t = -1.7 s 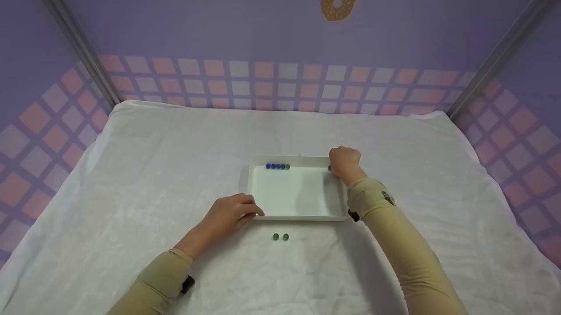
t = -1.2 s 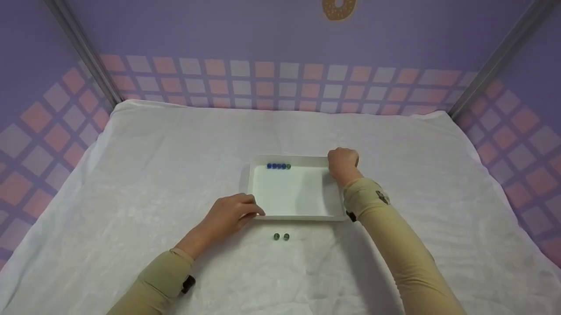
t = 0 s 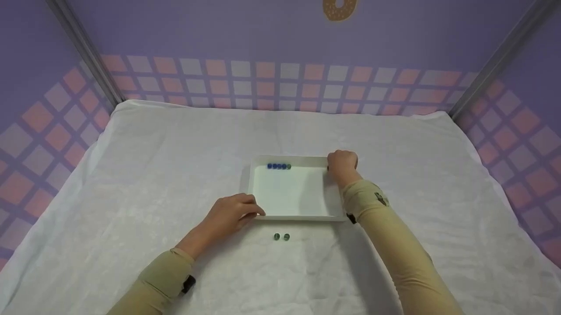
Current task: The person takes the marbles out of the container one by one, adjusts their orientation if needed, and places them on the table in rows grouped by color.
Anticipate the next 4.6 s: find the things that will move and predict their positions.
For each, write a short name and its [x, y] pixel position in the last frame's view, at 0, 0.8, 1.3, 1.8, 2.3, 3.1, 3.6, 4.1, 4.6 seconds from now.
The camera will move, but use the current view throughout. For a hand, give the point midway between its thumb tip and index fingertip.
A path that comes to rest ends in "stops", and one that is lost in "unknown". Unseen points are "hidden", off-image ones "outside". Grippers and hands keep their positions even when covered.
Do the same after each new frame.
green glass marble: hidden hidden hidden [326, 163] [322, 163] [315, 179] [307, 203] [306, 218] [301, 231]
right hand: [332, 163] [332, 164] [331, 162] [324, 160] [318, 160] [312, 177] [304, 200] [302, 216] [298, 229]

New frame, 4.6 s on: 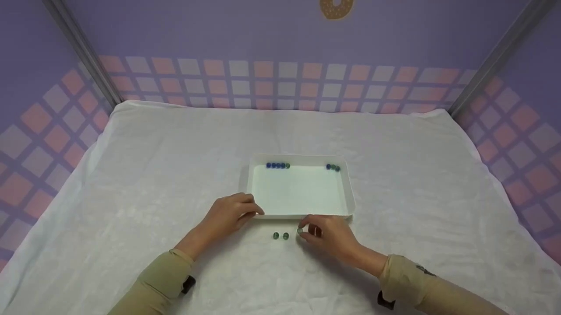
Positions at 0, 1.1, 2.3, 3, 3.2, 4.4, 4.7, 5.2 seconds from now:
right hand: [297, 228] [292, 233] [293, 233] [293, 234] [293, 234] [296, 235] [299, 231] [306, 219]

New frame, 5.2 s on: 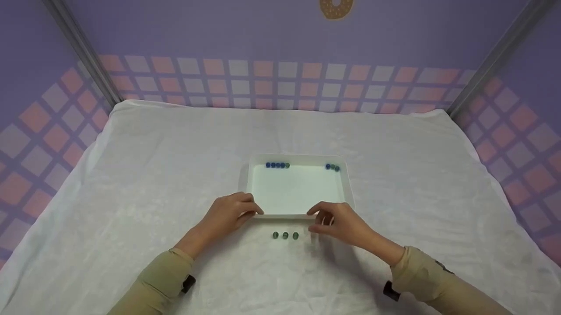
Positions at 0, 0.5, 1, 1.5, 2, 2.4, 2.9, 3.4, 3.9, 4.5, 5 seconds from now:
right hand: [305, 219] [307, 202] [310, 183] [311, 170] [315, 160] [323, 151] [328, 150] [333, 156] stops

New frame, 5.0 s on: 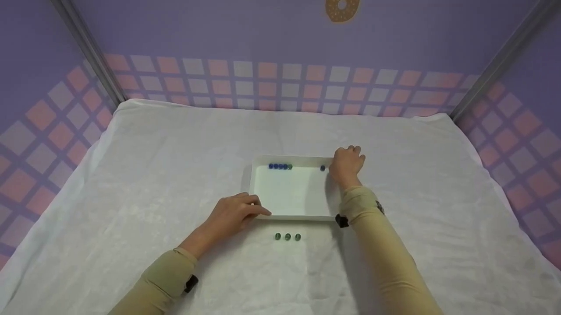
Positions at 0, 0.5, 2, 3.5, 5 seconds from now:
green glass marble: hidden hidden [329, 165] [317, 189] [310, 236]
right hand: [336, 157] [335, 156] [332, 157] [314, 187] [308, 233]

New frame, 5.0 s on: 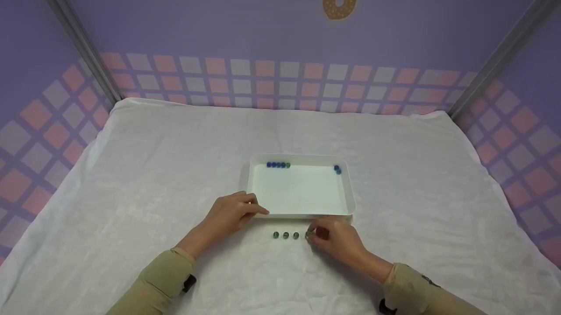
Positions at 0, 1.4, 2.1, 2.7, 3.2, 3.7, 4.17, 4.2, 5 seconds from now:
right hand: [306, 232] [304, 233] [304, 234] [307, 237] [308, 231] [314, 216] [317, 196] [317, 195] [312, 173]

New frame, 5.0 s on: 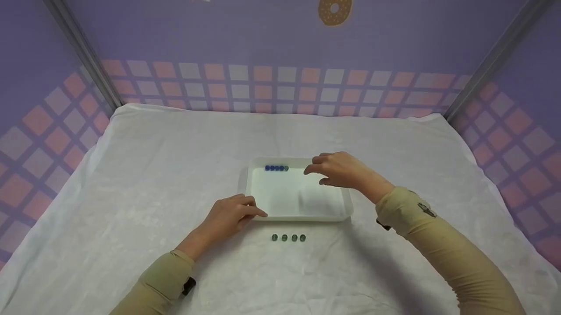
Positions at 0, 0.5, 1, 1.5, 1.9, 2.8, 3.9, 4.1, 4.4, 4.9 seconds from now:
right hand: [310, 176] [297, 163] [291, 159] [287, 161] [286, 166] stops

